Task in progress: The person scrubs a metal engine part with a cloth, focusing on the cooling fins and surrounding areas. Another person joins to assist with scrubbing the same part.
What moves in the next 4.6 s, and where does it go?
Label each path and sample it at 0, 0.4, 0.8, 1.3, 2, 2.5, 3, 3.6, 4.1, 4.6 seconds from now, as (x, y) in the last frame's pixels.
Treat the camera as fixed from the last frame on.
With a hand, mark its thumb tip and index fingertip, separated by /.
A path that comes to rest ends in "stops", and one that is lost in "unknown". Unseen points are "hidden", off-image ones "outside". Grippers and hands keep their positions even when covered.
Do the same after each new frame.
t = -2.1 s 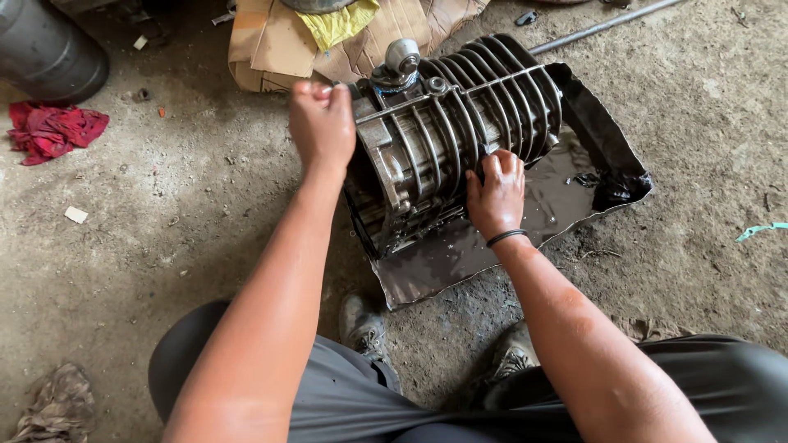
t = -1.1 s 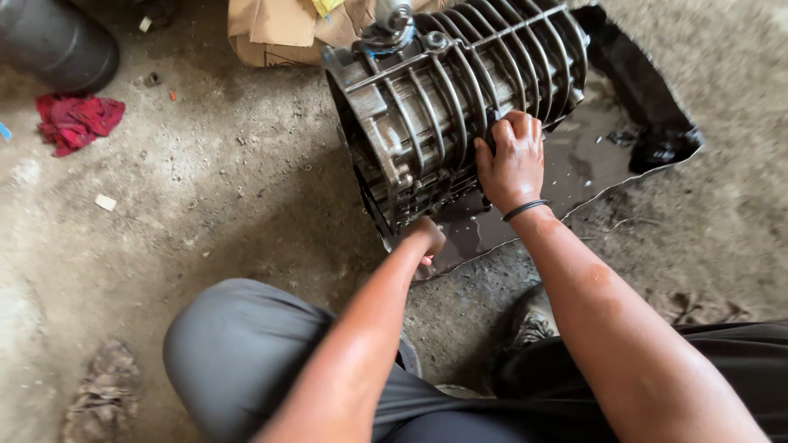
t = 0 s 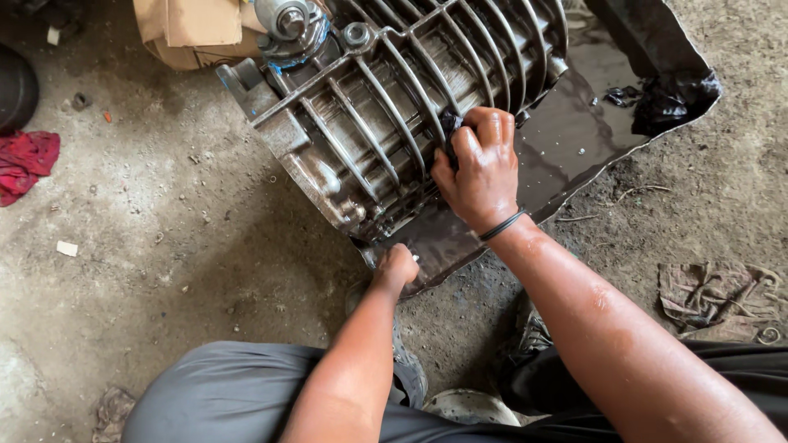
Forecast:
ribbed metal engine housing: (394, 105) (394, 106) (392, 104) (402, 95) (369, 55) (336, 51) (423, 74) (412, 63) (420, 60) (413, 68)
small black oil-soaked cloth: (453, 129) (451, 129) (452, 130) (461, 132) (440, 86) (415, 85) (482, 105) (550, 164) (525, 178) (528, 156)
left hand: (410, 264)/(405, 259) (420, 255)/(424, 250) (443, 240)/(440, 233) (494, 209)/(494, 180) (474, 193)/(465, 164) (400, 144)/(391, 133) outside (342, 21)/outside (343, 31)/outside (339, 13)/outside
right hand: (444, 155)/(460, 143) (443, 159)/(459, 149) (444, 159)/(460, 149) (450, 158)/(469, 142) (422, 120)/(442, 98) (395, 120)/(412, 98) (482, 126)/(497, 118) (532, 189)/(539, 170) (520, 198)/(524, 194) (527, 163)/(525, 161)

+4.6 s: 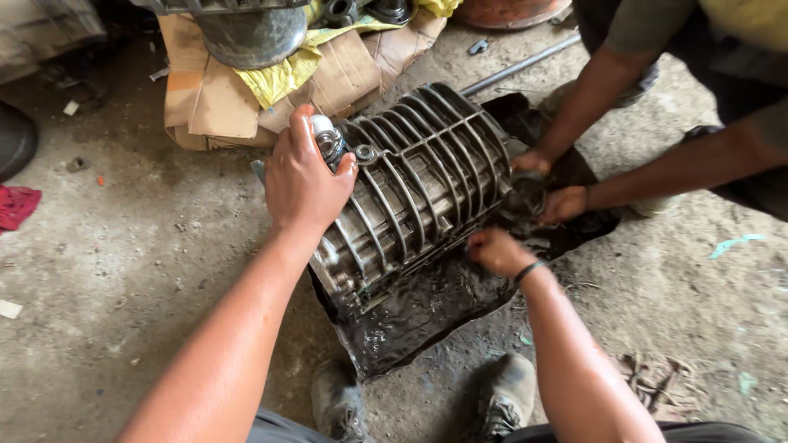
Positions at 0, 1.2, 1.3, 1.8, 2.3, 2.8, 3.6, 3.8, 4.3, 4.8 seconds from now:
ribbed metal engine housing: (396, 194) (383, 187) (386, 187) (380, 190) (379, 190) (382, 188) stops
small black oil-soaked cloth: (474, 250) (437, 140) (443, 144) (455, 136) (457, 162) (457, 183) (447, 152) (452, 165) (449, 158) (446, 152)
right hand: (474, 255)/(472, 253) (425, 155)/(442, 151) (428, 153)/(443, 149) (435, 151)/(445, 148) (434, 167)/(447, 154) (441, 185)/(450, 166) (433, 161)/(445, 149) (442, 177)/(453, 161) (431, 170)/(445, 153) (426, 158)/(445, 149)

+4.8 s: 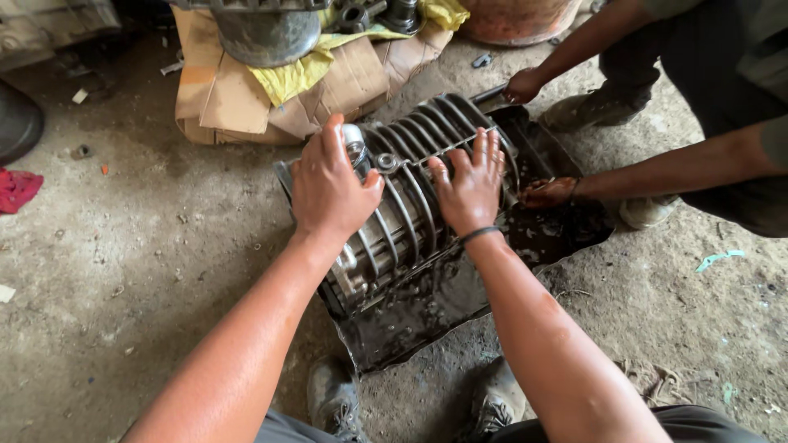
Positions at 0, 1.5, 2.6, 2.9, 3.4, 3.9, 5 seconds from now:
ribbed metal engine housing: (400, 197) (404, 207) (424, 198) (420, 195) (432, 187) (419, 190) (411, 195)
small black oil-soaked cloth: (456, 162) (461, 298) (451, 314) (448, 309) (447, 313) (452, 299) (468, 305)
left hand: (373, 170)/(337, 114) (366, 139)/(340, 129) (375, 142)/(368, 133) (372, 142)/(367, 137) (401, 132)/(395, 124) (386, 137)/(372, 118) (366, 139)/(359, 123)
right hand: (437, 167)/(454, 159) (460, 297)/(457, 290) (443, 319)/(444, 311) (442, 321)/(444, 313) (441, 321)/(446, 317) (451, 300)/(455, 295) (528, 180)/(517, 176)

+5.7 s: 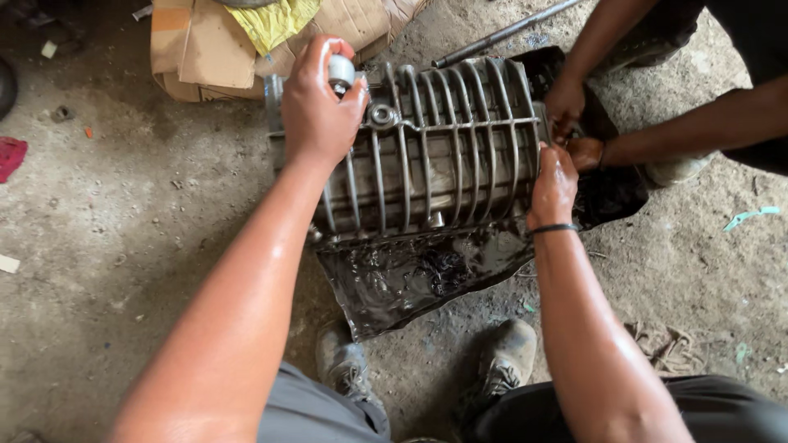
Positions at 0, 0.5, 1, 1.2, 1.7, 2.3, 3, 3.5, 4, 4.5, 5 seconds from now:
small black oil-soaked cloth: (441, 263) (454, 253) (460, 241) (460, 245) (470, 243) (523, 103) (530, 112) (538, 173) (533, 104) (534, 90) (534, 96)
left hand: (363, 79)/(348, 57) (370, 74)/(345, 39) (378, 90)/(352, 52) (379, 90)/(352, 50) (376, 83)/(344, 41) (375, 84)/(341, 41) (366, 84)/(345, 40) (363, 84)/(340, 40) (363, 86)/(339, 43) (355, 83)/(340, 40) (355, 88)/(341, 45)
right hand: (549, 148)/(542, 141) (457, 253)/(459, 242) (453, 252)/(459, 244) (454, 260)/(453, 254) (474, 234)/(459, 221) (495, 119)/(519, 102) (507, 114)/(524, 105) (543, 158)/(551, 139) (512, 106)/(530, 105) (515, 96)/(529, 95) (516, 103)/(529, 106)

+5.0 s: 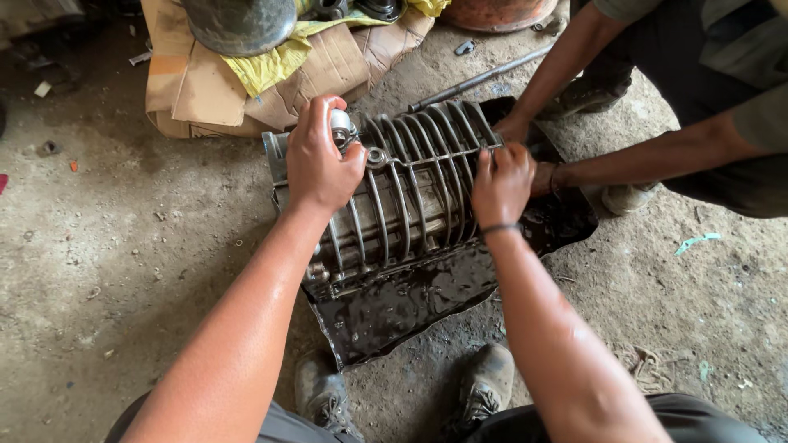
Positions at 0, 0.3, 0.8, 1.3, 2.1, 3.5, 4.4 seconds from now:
small black oil-soaked cloth: (499, 153) (498, 194) (505, 190) (508, 166) (509, 193) (514, 183) (506, 161)
right hand: (485, 156)/(495, 158) (487, 196)/(493, 192) (494, 192)/(499, 190) (500, 165)/(507, 159) (502, 202)/(506, 181) (503, 193)/(502, 179) (497, 171)/(493, 157)

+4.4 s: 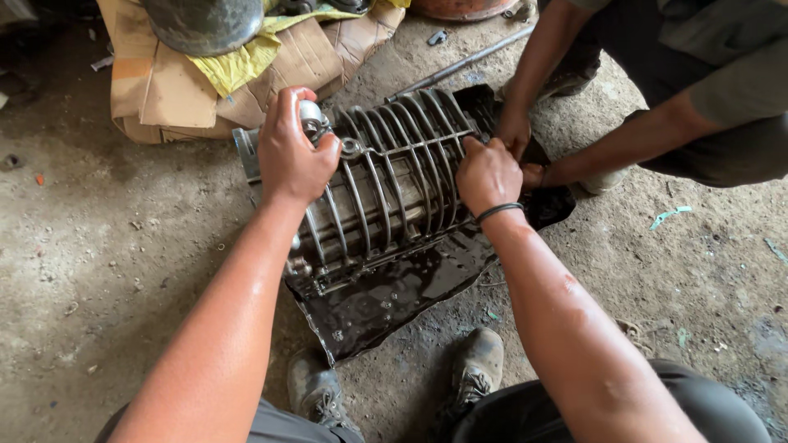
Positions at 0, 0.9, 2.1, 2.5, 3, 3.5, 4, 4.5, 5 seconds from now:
ribbed metal engine housing: (367, 182) (375, 182) (377, 179) (379, 183) (376, 185) (379, 179) (383, 172) (382, 171) (376, 176)
small black oil-soaked cloth: (483, 144) (491, 195) (500, 172) (487, 133) (492, 194) (460, 255) (426, 278) (442, 266) (486, 233)
left hand: (324, 131)/(308, 97) (327, 136)/(310, 100) (333, 135)/(315, 99) (329, 137)/(314, 100) (325, 138)/(314, 105) (330, 142)/(314, 105) (337, 143)/(316, 102) (335, 142)/(316, 102) (331, 130)/(312, 93)
right hand: (474, 155)/(469, 141) (486, 190)/(490, 186) (488, 175)/(489, 176) (478, 140)/(478, 138) (493, 198)/(496, 197) (456, 255)/(459, 254) (432, 284)/(432, 278) (435, 284)/(436, 274) (477, 231)/(474, 235)

